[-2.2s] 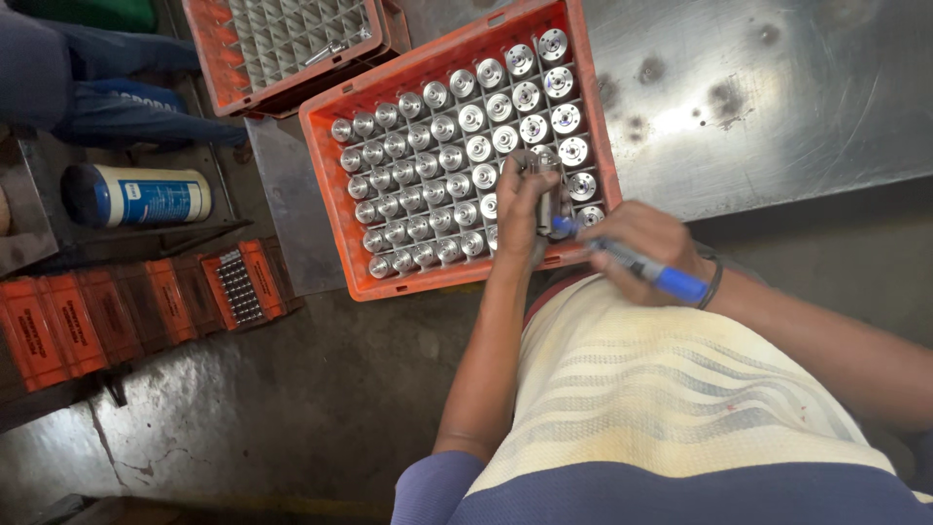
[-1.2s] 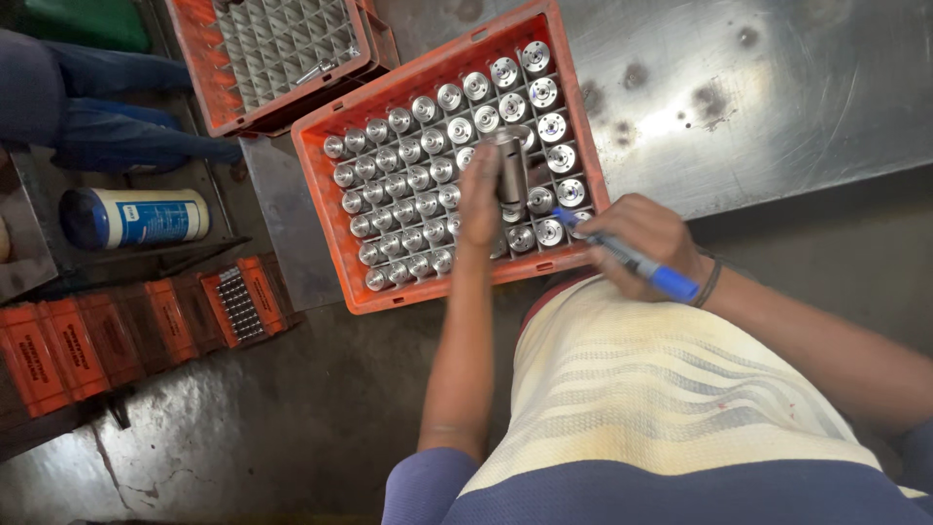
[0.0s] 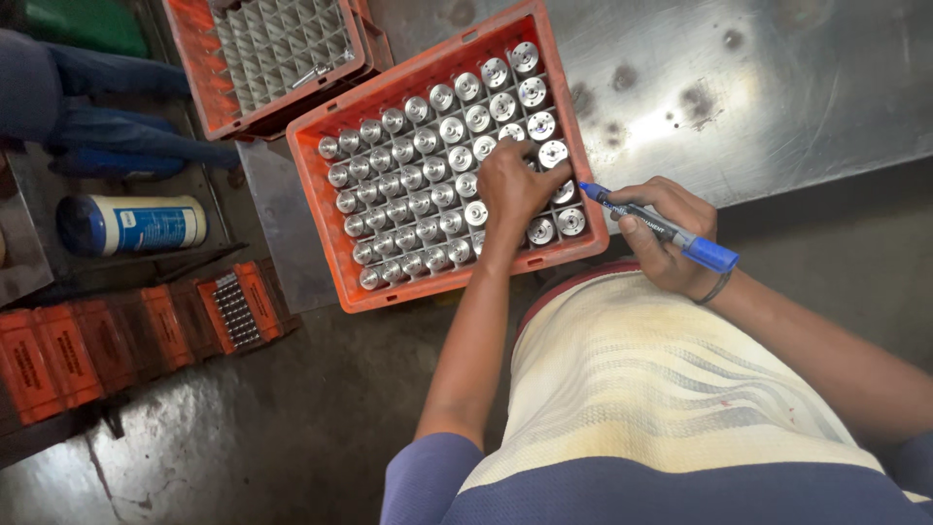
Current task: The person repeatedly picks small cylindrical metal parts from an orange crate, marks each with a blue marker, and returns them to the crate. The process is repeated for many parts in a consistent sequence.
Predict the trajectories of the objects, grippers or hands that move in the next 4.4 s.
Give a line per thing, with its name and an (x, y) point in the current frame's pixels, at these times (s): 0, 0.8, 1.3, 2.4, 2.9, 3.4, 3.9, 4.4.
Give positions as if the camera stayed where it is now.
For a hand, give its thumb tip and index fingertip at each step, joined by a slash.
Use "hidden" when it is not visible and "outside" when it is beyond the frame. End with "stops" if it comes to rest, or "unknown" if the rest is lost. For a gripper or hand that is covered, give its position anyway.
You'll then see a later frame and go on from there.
blue marker: (659, 226) (638, 249) (653, 232) (669, 218) (681, 213) (617, 263) (645, 244) (653, 228)
cylindrical metal part: (553, 153) (549, 191) (551, 158) stops
cylindrical metal part: (563, 190) (563, 190) (563, 190) (548, 163) (512, 161) (548, 184) (543, 181) (556, 203)
left hand: (567, 164)/(532, 150) (550, 160)/(554, 154) (563, 191)/(536, 174) (563, 187)/(534, 150) (518, 167)/(471, 143) (517, 147)/(558, 155) (554, 181)/(545, 176) (541, 243)/(530, 213)
right hand: (622, 214)/(618, 196) (599, 235)/(596, 221) (615, 221)/(612, 204) (632, 205)/(627, 188) (645, 196)/(638, 181) (585, 256)/(577, 243) (607, 230)/(601, 214) (615, 215)/(612, 198)

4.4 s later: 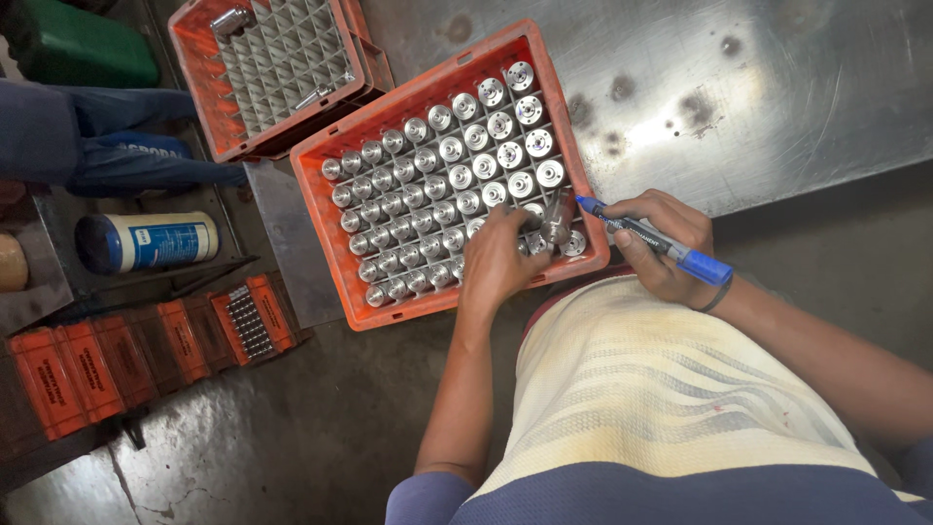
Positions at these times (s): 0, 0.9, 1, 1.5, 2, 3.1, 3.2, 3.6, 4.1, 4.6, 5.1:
blue marker: (655, 241) (657, 236) (659, 233) (658, 231) (626, 257) (670, 235) (644, 263) (635, 254) (669, 242) (655, 229) (618, 249)
cylindrical metal part: hidden hidden (508, 222) (504, 225) (532, 206) hidden hidden hidden hidden (506, 221) (506, 221)
cylindrical metal part: (573, 242) (573, 242) (573, 242) (573, 242) (573, 242) (545, 231) (533, 209) (541, 202) (556, 227) (572, 235) (572, 235)
cylindrical metal part: hidden hidden hidden hidden hidden hidden hidden hidden hidden (490, 150) (539, 189)
left hand: (544, 255)/(532, 226) (541, 203)/(518, 194) (534, 213)/(513, 218) (485, 193)/(490, 178) (515, 173)/(534, 172) (557, 244)/(543, 218) (519, 194)/(540, 176) (516, 168)/(548, 168) (569, 233)/(558, 210) (528, 163)/(495, 145) (516, 155)/(543, 146)
right hand: (615, 229)/(612, 212) (619, 224)/(616, 207) (622, 223)/(617, 205) (619, 218)/(613, 205) (589, 250)/(582, 234) (631, 223)/(625, 207) (604, 248)/(599, 235) (597, 245)/(591, 229) (629, 232)/(623, 215) (617, 221)/(610, 204) (587, 239)/(582, 225)

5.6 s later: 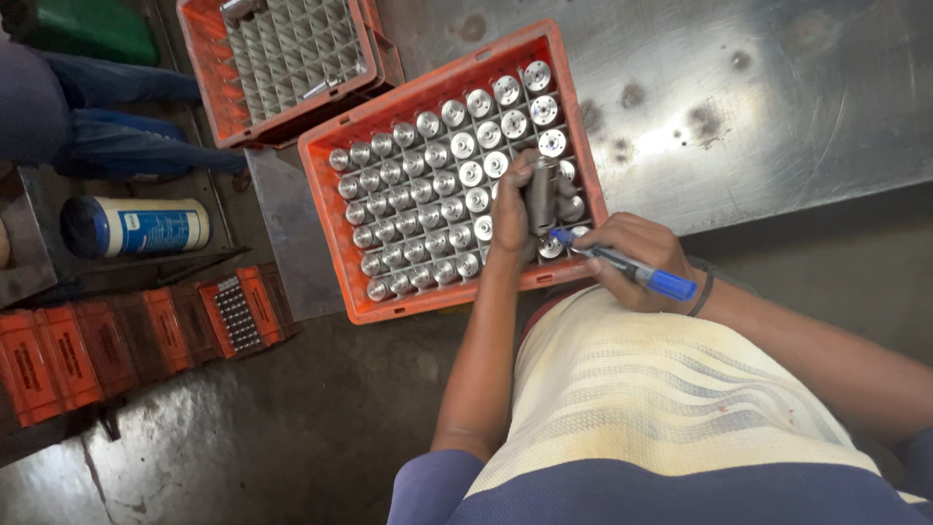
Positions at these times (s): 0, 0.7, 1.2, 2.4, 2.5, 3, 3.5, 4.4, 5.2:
blue marker: (624, 264) (637, 222) (641, 217) (631, 212) (633, 209) (628, 212) stops
left hand: (529, 161)/(552, 154) (469, 156)/(451, 140) (374, 180)/(328, 161) (347, 176)/(327, 153) (362, 174)/(338, 150) (370, 155)/(334, 136) (329, 145)/(298, 136) (394, 150)/(370, 136) (422, 148)/(392, 132)
right hand: (592, 259)/(585, 243) (603, 215)/(603, 196) (616, 204)/(618, 187) (603, 204)/(602, 186) (603, 202)/(602, 184) (599, 205)/(595, 188) stops

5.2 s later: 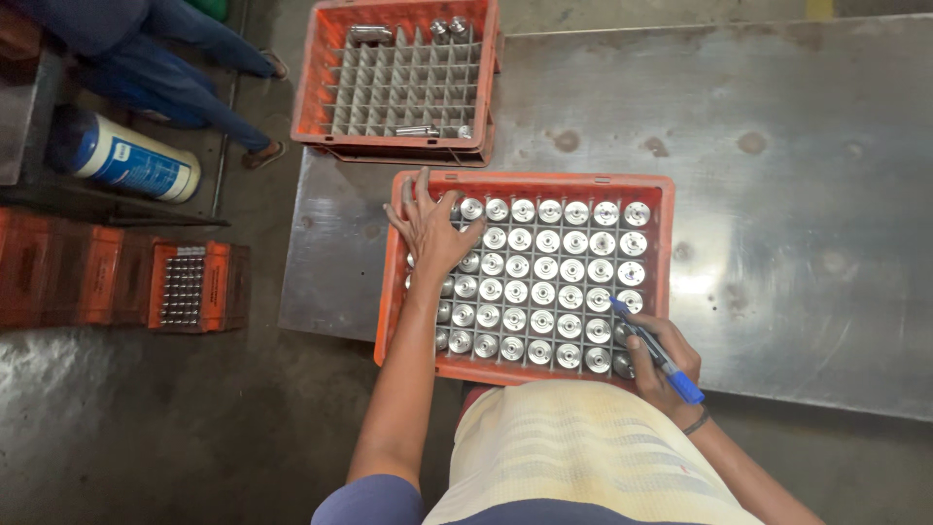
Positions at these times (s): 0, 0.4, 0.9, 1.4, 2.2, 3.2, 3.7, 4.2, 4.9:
left hand: (486, 220)/(464, 195) (483, 214)/(467, 194) (495, 202)/(480, 185) (513, 204)/(491, 179) (544, 205)/(517, 182) stops

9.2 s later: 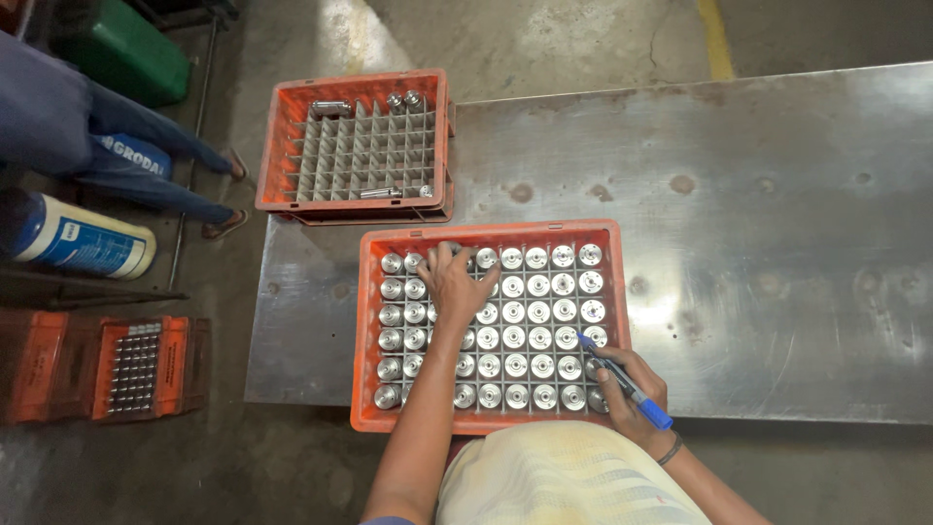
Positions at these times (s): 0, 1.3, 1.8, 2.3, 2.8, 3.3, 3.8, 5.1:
blue marker: (624, 381) (629, 383) (628, 381) (625, 380) (626, 380) (637, 373) (657, 371) (657, 372)
cylindrical metal part: (485, 258) (488, 258) (489, 256) (489, 256) (489, 256) (489, 256) (499, 252) (514, 256)
left hand: (502, 265)/(477, 250) (505, 263)/(482, 248) (502, 266)/(478, 251) (502, 265)/(478, 251) (503, 264)/(477, 248) (512, 260)/(486, 245) (523, 259)/(499, 244) (537, 268)/(516, 246)
right hand: (602, 367)/(601, 352) (605, 370)/(605, 353) (603, 368)/(603, 351) (602, 368)/(600, 352) (603, 367)/(602, 351) (614, 362)/(612, 346) (635, 360)/(636, 339) (634, 358)/(653, 330)

